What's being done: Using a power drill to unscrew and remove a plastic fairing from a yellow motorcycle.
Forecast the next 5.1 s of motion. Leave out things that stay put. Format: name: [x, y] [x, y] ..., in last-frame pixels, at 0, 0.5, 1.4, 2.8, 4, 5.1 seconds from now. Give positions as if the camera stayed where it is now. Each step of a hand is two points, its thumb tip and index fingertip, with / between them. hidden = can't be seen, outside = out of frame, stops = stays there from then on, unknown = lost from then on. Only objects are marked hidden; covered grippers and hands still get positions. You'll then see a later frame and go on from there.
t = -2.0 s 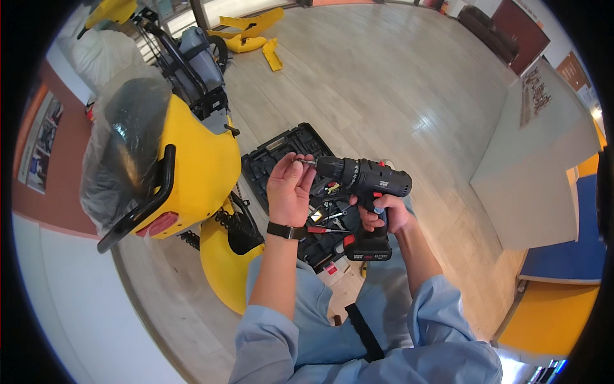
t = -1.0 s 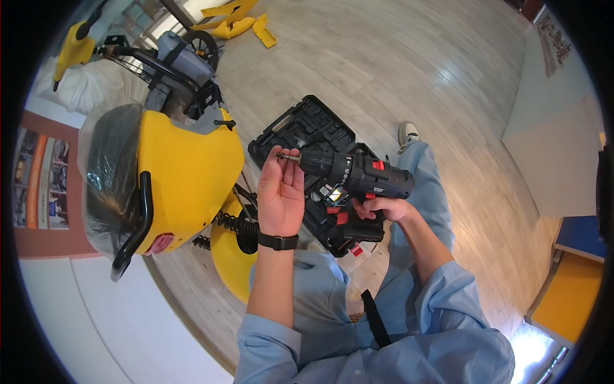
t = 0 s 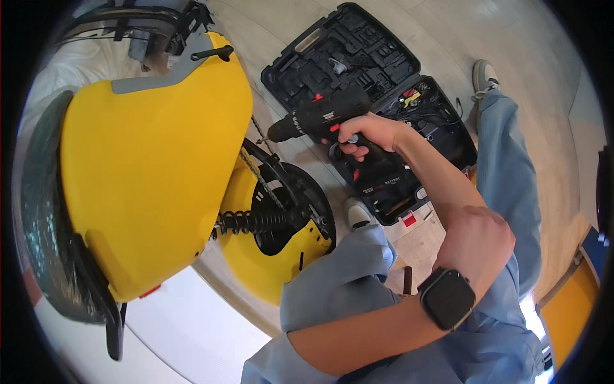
black cordless drill: [331, 117] [309, 123] [297, 126] [305, 129] [301, 127] [303, 123]
left hand: [477, 236]/[475, 234] [451, 237]/[443, 232] [446, 266]/[433, 256] [219, 335]/[211, 331] [231, 263]/[219, 244] [244, 198]/[233, 174]
right hand: [344, 138]/[331, 143] [319, 141]/[316, 148] [310, 144]/[304, 149] [311, 150]/[315, 151] [315, 149]/[321, 157] [313, 144]/[310, 151]

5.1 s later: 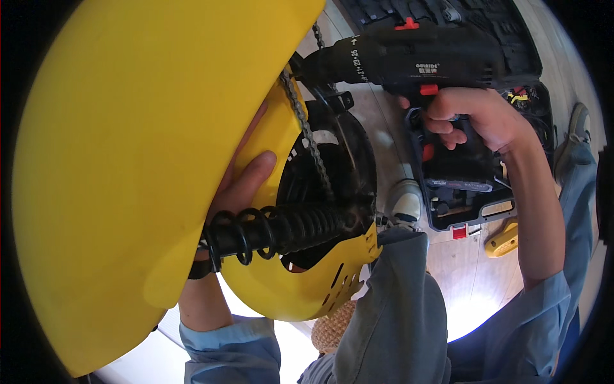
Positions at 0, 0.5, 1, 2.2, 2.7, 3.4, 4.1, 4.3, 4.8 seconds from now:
black cordless drill: [422, 62] [427, 65] [420, 59] [416, 55] [416, 64] [421, 70] [427, 73] [421, 69] [418, 79]
left hand: [268, 160]/[255, 110] [264, 161]/[254, 110] [264, 161]/[251, 108] [264, 158]/[252, 109] [261, 165]/[251, 117] [267, 164]/[253, 118] [265, 168]/[257, 117] [257, 172]/[245, 126] [252, 163]/[248, 117]
right hand: [433, 108]/[415, 114] [436, 111]/[414, 114] [432, 107]/[409, 110] [433, 105]/[429, 119] [434, 114]/[420, 118] [433, 119]/[411, 120] [435, 122]/[414, 123] [432, 120]/[408, 121] [428, 128]/[406, 127]

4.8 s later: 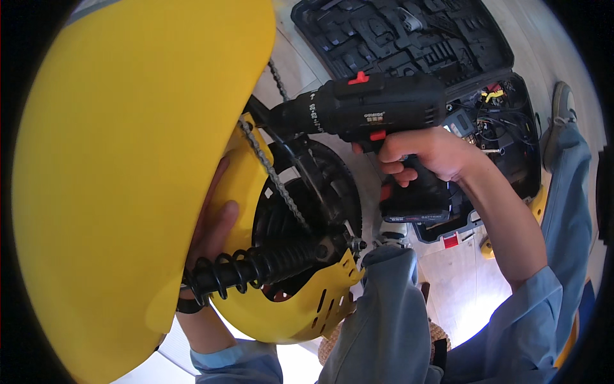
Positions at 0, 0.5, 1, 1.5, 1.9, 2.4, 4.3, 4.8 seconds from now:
black cordless drill: [369, 108] [353, 113] [354, 112] [364, 132] [417, 119] [418, 178] hidden hidden
yellow slotted rear fender: [283, 319] [280, 319] [281, 318] [279, 319] [283, 319] [274, 320] [212, 223] [212, 223]
left hand: [229, 209]/[220, 168] [218, 277]/[209, 254] [228, 275]/[212, 259] [224, 278]/[199, 243] [226, 274]/[189, 229] [211, 277]/[178, 241] [247, 60]/[239, 65] [243, 68]/[236, 66]
right hand: [385, 155]/[365, 157] [373, 163]/[355, 163] [365, 162]/[362, 164] [366, 182]/[371, 185] [406, 170]/[408, 176] [413, 213]/[405, 191] unknown

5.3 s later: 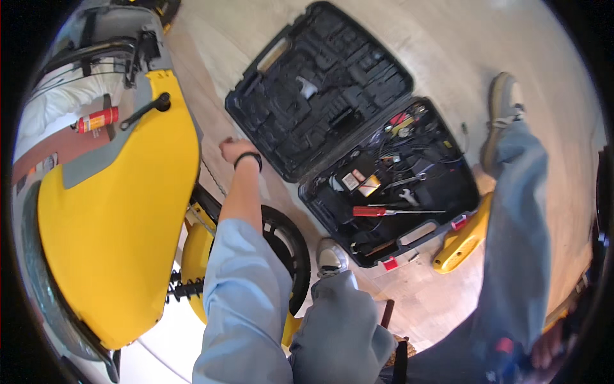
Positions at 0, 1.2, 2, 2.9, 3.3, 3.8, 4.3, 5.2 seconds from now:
black cordless drill: [513, 361] hidden outside [307, 207] [273, 193] [257, 193] [246, 193] [237, 188]
yellow slotted rear fender: [195, 261] [195, 261] [195, 261] [239, 323] stops

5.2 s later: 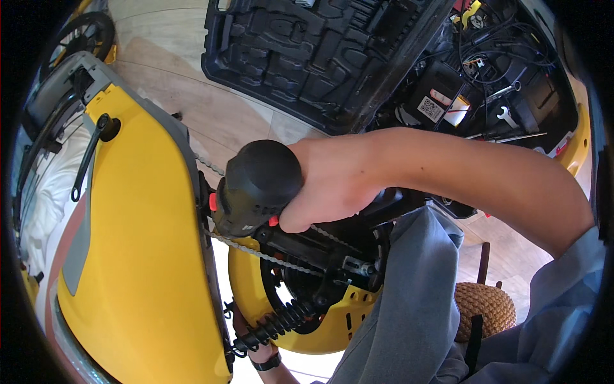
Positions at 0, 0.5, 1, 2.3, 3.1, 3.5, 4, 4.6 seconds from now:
black cordless drill: [254, 189] [232, 190] [226, 190] [184, 275] [184, 331] [181, 338] [180, 341] [176, 333]
yellow slotted rear fender: [321, 338] [322, 338] [321, 338] [336, 327] [338, 325] [335, 327] [335, 325] [336, 321]
left hand: [254, 315]/[246, 297] [256, 315]/[246, 295] [255, 315]/[244, 296] [270, 309]/[267, 308] [265, 307]/[261, 297] [266, 307]/[256, 294] [266, 305]/[255, 291] [271, 302]/[251, 287]
right hand: [299, 218]/[314, 212] [294, 223]/[303, 216] [288, 227]/[300, 217] [307, 221]/[311, 218] [299, 216]/[301, 215] [297, 218]/[302, 214] [295, 214]/[301, 210] [291, 207]/[290, 199]

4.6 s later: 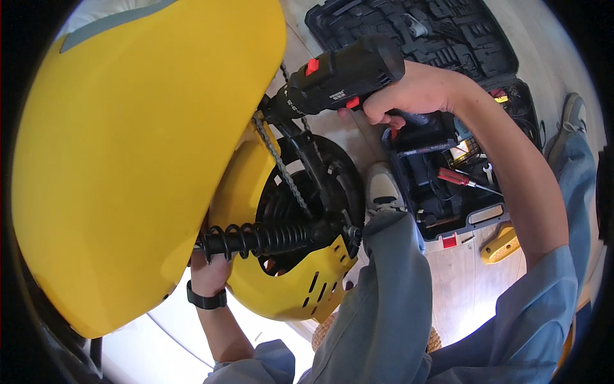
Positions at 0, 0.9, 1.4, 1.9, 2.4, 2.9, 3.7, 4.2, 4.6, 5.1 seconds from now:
black cordless drill: [336, 81] [474, 292] [448, 284] [438, 275] [437, 285] stops
long yellow plastic side cover: [500, 245] [500, 245] [500, 245] [500, 245] [523, 238] [521, 232] [513, 238] [390, 193] [382, 219] [340, 243]
yellow slotted rear fender: [278, 293] [298, 258] [282, 249] [265, 243] [258, 243] [259, 240] [296, 243] [291, 261] [287, 274] [283, 288]
left hand: [232, 236]/[215, 211] [275, 257]/[218, 227] [260, 251]/[214, 225] [248, 247]/[211, 223] [242, 247]/[208, 221] [246, 248]/[211, 223] [270, 248]/[214, 223] [266, 261]/[216, 236] [251, 276]/[210, 253] [371, 307]/[378, 285]
right hand: [372, 120]/[363, 120] [469, 277]/[494, 255] [460, 266]/[453, 255] [441, 260]/[439, 252] [479, 240]/[494, 239] [485, 238]/[511, 243] [475, 249]/[529, 211] [390, 232]/[422, 178] [387, 253]/[416, 204] [353, 261]/[378, 213]

